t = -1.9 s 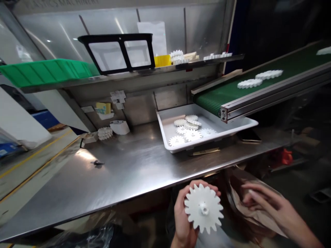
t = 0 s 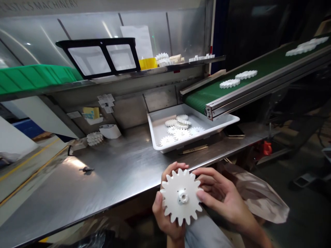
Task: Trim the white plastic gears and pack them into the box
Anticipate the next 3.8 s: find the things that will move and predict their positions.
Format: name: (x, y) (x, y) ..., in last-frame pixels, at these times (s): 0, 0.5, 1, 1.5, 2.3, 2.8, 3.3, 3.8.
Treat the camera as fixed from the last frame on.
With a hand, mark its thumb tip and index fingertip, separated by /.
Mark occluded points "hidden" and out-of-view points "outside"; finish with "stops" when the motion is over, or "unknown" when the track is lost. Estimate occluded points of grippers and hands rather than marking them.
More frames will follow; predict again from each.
white plastic gear: (182, 197) (185, 211) (183, 210) (183, 204) (177, 207) (176, 197) (173, 199) (170, 201)
left hand: (156, 190)/(172, 167) (160, 190)/(180, 179) (165, 182)/(187, 173) (161, 181)/(182, 171) (151, 189)/(173, 176) (152, 184)/(170, 170) (147, 190)/(158, 174) (142, 202)/(151, 183)
right hand: (197, 191)/(193, 175) (209, 193)/(207, 189) (202, 204)/(203, 204) (203, 191)/(205, 193) (196, 201)/(196, 198) (198, 188)/(200, 188) (194, 196)/(195, 196) (188, 201)/(189, 198)

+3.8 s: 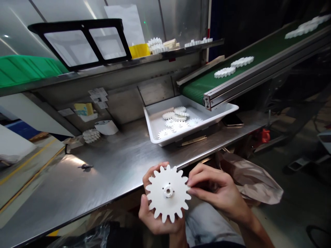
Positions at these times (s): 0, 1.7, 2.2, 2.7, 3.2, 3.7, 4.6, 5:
white plastic gear: (168, 193) (162, 195) (162, 194) (163, 193) (183, 195) (183, 193) (195, 203) (191, 200)
right hand: (187, 192)/(188, 189) (183, 196)/(184, 196) (183, 195)/(181, 192) (184, 197)/(177, 173) (195, 184)/(192, 163) (192, 186)/(190, 160) (199, 185)/(196, 164) (213, 169)/(204, 159)

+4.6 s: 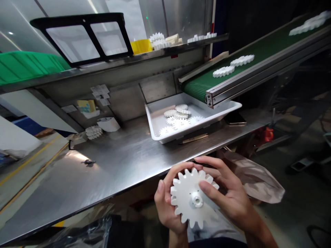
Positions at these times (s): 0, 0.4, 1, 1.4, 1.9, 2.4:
white plastic gear: (194, 198) (190, 196) (177, 189) (170, 186) (172, 184) (178, 173)
left hand: (160, 177)/(189, 167) (149, 184)/(179, 169) (143, 191)/(160, 171) (140, 195)/(150, 173) (144, 190)/(152, 171) (154, 173)/(159, 155)
right hand: (199, 181)/(196, 160) (213, 166)/(204, 156) (200, 171)/(194, 169) (194, 177)/(188, 173) (192, 179)/(189, 174) (195, 173)/(196, 163)

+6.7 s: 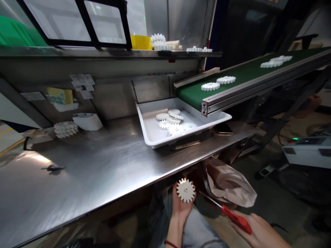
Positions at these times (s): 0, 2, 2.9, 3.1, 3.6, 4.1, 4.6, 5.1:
white plastic gear: (186, 190) (188, 192) (188, 191) (188, 191) (202, 198) (194, 186) (190, 192) (191, 194)
red air blow gun: hidden (226, 208) (251, 153) (255, 144) (253, 146) stops
left hand: (180, 181)/(186, 179) (183, 182)/(189, 179) (184, 182)/(189, 178) (182, 182)/(189, 178) (187, 178)/(201, 171) (166, 174)/(179, 154) (159, 180)/(172, 163) (158, 183)/(172, 166)

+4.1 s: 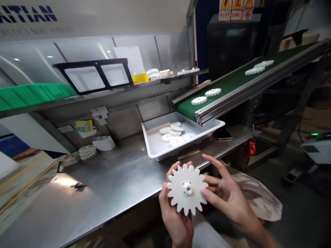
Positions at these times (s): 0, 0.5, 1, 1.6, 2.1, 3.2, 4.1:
white plastic gear: (187, 189) (184, 194) (185, 196) (183, 198) (171, 204) (178, 214) (181, 218)
left hand: (164, 180)/(176, 164) (159, 186)/(169, 172) (159, 188)/(169, 174) (147, 195)/(161, 178) (141, 204)/(157, 185) (151, 191)/(177, 186) (160, 186)/(181, 188)
right hand: (202, 185)/(203, 155) (195, 184)/(194, 163) (196, 184)/(192, 167) (190, 197)/(186, 173) (180, 210)/(176, 180) (197, 195)/(194, 192) (198, 209)/(197, 206)

